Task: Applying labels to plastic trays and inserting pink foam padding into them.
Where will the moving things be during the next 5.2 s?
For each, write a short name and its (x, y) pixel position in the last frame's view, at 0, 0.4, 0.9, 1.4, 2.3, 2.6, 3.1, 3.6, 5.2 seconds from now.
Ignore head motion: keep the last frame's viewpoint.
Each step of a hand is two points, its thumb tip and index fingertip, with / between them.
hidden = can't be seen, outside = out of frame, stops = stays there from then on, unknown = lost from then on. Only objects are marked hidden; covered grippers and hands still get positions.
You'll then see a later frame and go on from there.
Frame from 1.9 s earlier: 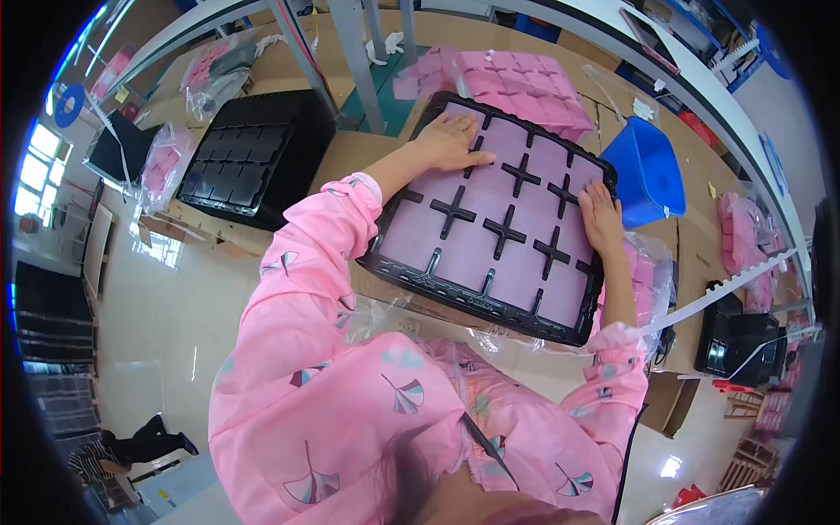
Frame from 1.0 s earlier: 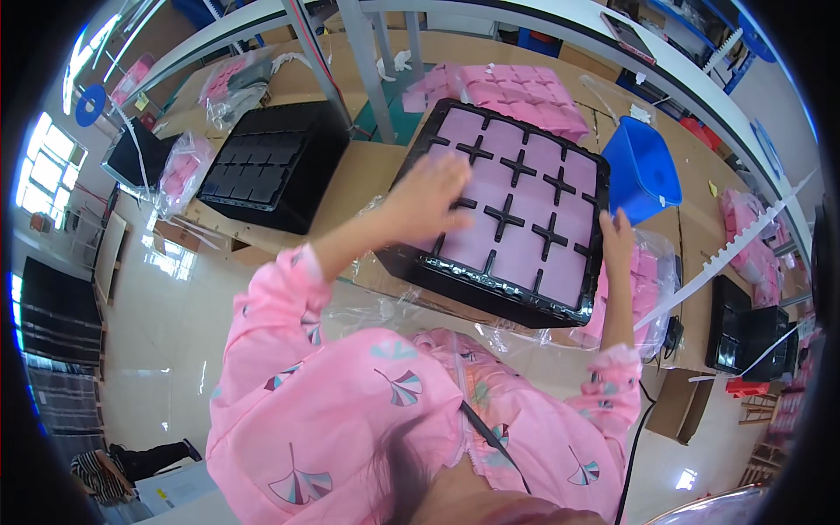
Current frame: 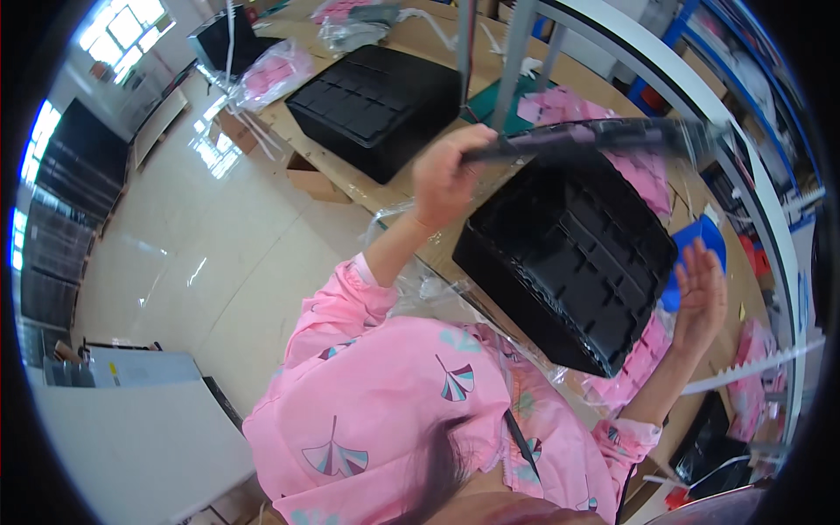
black plastic tray with pink foam lining: (591, 136) (360, 72) (368, 92) (377, 89) stops
long white label strip: (748, 369) (748, 369) (748, 369) (748, 369) (730, 369) (725, 352) (691, 323) (652, 312) (650, 300)
left hand: (483, 155)/(480, 142) (323, 94)/(324, 91) (328, 110)/(328, 118) (387, 123)/(378, 109) (540, 164)/(550, 148) (671, 281)/(683, 272) (701, 336)/(697, 321) (660, 321)/(652, 317) (668, 301)/(659, 302)
right hand: (717, 271)/(708, 248) (652, 287)/(648, 277) (637, 300)/(632, 293) (630, 301)/(627, 294) (678, 380)/(683, 380) (649, 370)/(653, 365) (598, 356)/(614, 342) (633, 343)/(654, 337) (628, 335)/(627, 335)

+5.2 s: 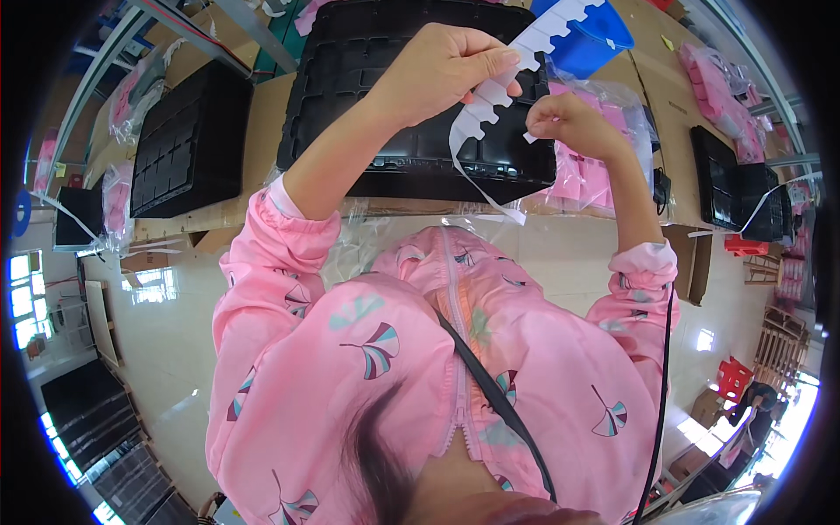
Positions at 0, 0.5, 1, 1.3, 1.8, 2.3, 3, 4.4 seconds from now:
long white label strip: (505, 76) (513, 83) (515, 87) (519, 88) (539, 81) (544, 77) (593, 131) (562, 65)
small white label tab: (530, 136) (515, 153) stops
small white label tab: hidden hidden hidden hidden hidden hidden (344, 106) (323, 137)
left hand: (520, 59)/(519, 69) (522, 72)/(516, 78) (521, 76)/(518, 77) (527, 80)/(520, 82) (536, 83)/(526, 81) (542, 78)/(537, 80) (572, 148)/(561, 147) (548, 64)/(546, 61)
right hand: (536, 130)/(537, 131) (518, 149)/(526, 148) (516, 143)/(520, 145) (515, 150)/(518, 145) (552, 116)/(568, 99) (526, 104)/(541, 99) (357, 98)/(361, 99) (580, 72)/(582, 60)

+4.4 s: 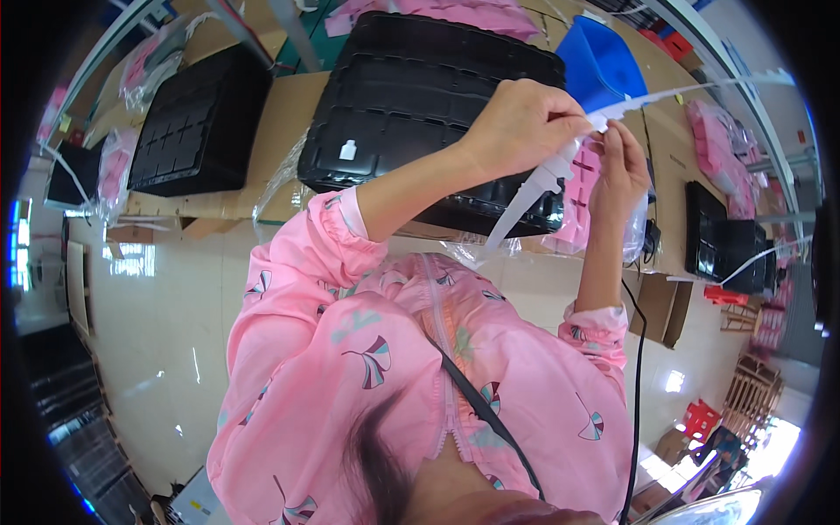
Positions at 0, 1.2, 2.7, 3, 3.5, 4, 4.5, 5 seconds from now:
long white label strip: (588, 125) (598, 105) (600, 136) (598, 131) (603, 135) (601, 102) (608, 111) (586, 100)
left hand: (581, 127)/(578, 122) (586, 110)/(580, 114) (593, 154)/(588, 151) (586, 150)/(584, 148) (588, 154)/(585, 153) (589, 110)/(583, 112) (598, 114)/(588, 113) (581, 107)/(573, 103)
right hand: (603, 133)/(606, 121) (578, 155)/(587, 153) (553, 73)/(547, 72) (552, 72)/(543, 72) (544, 64)/(532, 58) (619, 124)/(623, 113) (569, 165)/(586, 152) (564, 160)/(572, 155)

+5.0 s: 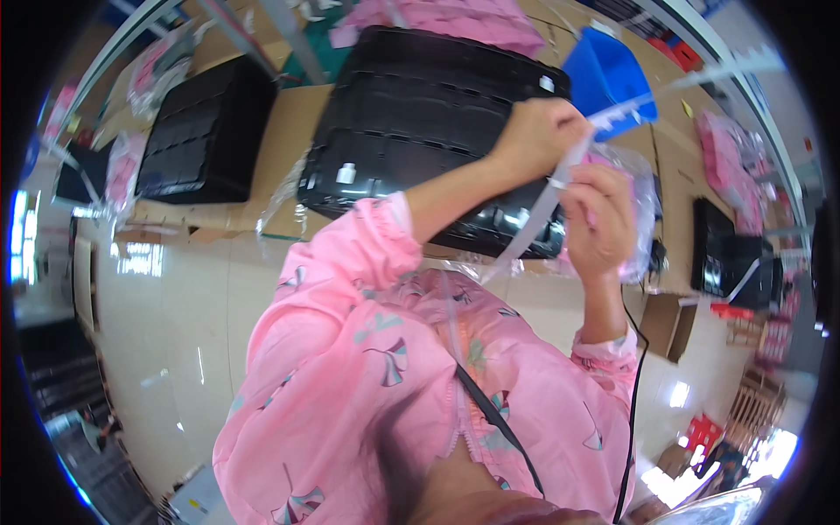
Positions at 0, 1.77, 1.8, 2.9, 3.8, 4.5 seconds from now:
long white label strip: (591, 127) (678, 171) stops
small white label tab: (345, 173) (345, 173) (345, 173) (348, 174) (349, 178) (343, 191)
small white label tab: (558, 184) (393, 52) (392, 53) (383, 45) stops
left hand: (586, 131)/(578, 126) (329, 158)/(326, 152) (330, 158)/(326, 152) (346, 161)/(346, 164) (344, 177)/(339, 176) (333, 194)/(331, 195)
right hand: (565, 191)/(573, 187) (397, 45)/(403, 23) (399, 45)/(407, 25) (528, 151)/(525, 137) (526, 153)/(523, 145) (534, 165)/(532, 157)

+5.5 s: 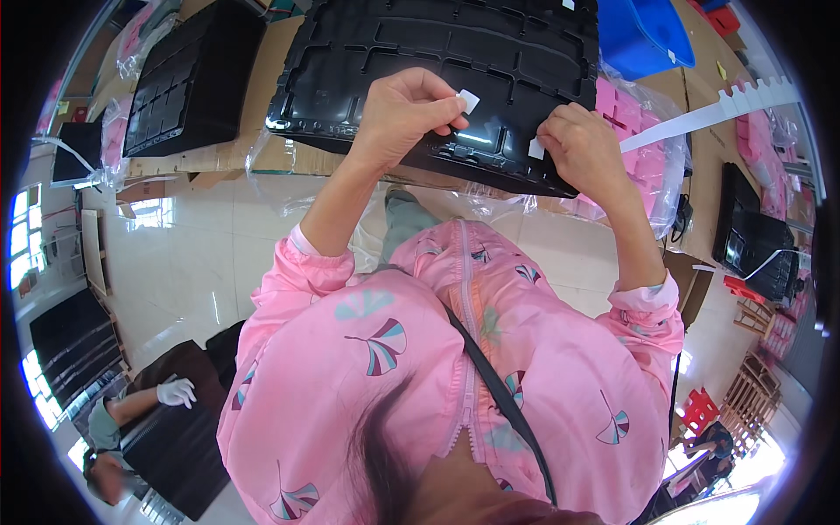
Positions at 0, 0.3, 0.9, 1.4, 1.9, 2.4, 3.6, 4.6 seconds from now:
small white label tab: (568, 4) (568, 4) (568, 4) (568, 4) (568, 4) (571, 13) (569, 12) (573, 21)
left hand: (460, 102)/(455, 100) (463, 102)/(459, 93) (465, 103)/(467, 85) (465, 97)/(471, 83) (491, 47)/(502, 57) (496, 34)/(506, 40) (497, 40)/(509, 46) (500, 42)/(511, 50)
right hand: (546, 139)/(548, 136) (545, 141)/(548, 140) (546, 144)/(549, 141) (556, 162)/(558, 159) (503, 65)/(500, 60) (576, 7)/(574, 4) (580, 15)/(582, 19) (581, 26)/(584, 28)

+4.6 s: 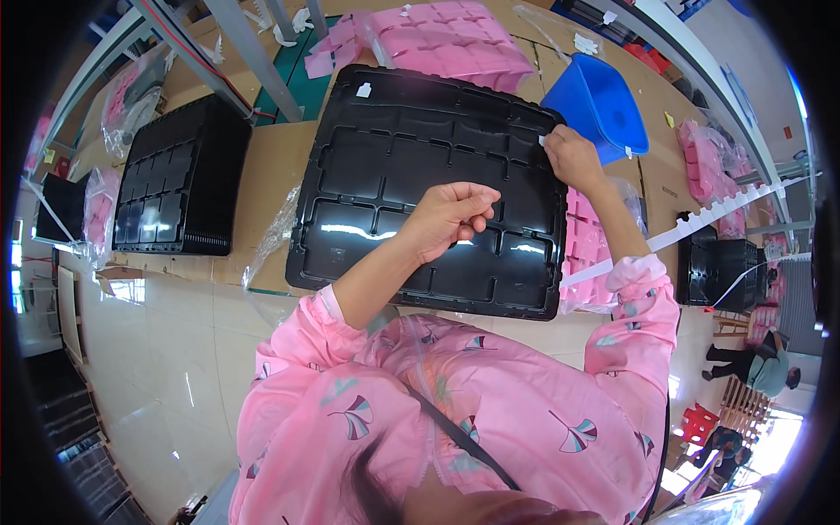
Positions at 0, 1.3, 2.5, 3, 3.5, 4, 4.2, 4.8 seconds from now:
left hand: (488, 196)/(496, 198) (426, 189)/(441, 190) (429, 193)/(444, 192) (434, 152)/(453, 164) (607, 109)/(604, 111) (613, 85)/(604, 88) (611, 109)/(602, 112) (577, 166)/(576, 167)
right hand: (549, 145)/(552, 146) (378, 80)/(378, 79) (373, 106)/(379, 106) (451, 171)/(446, 166) (614, 219)/(616, 212) (588, 249)/(588, 244) (565, 232)/(571, 231) (558, 232)/(559, 232)

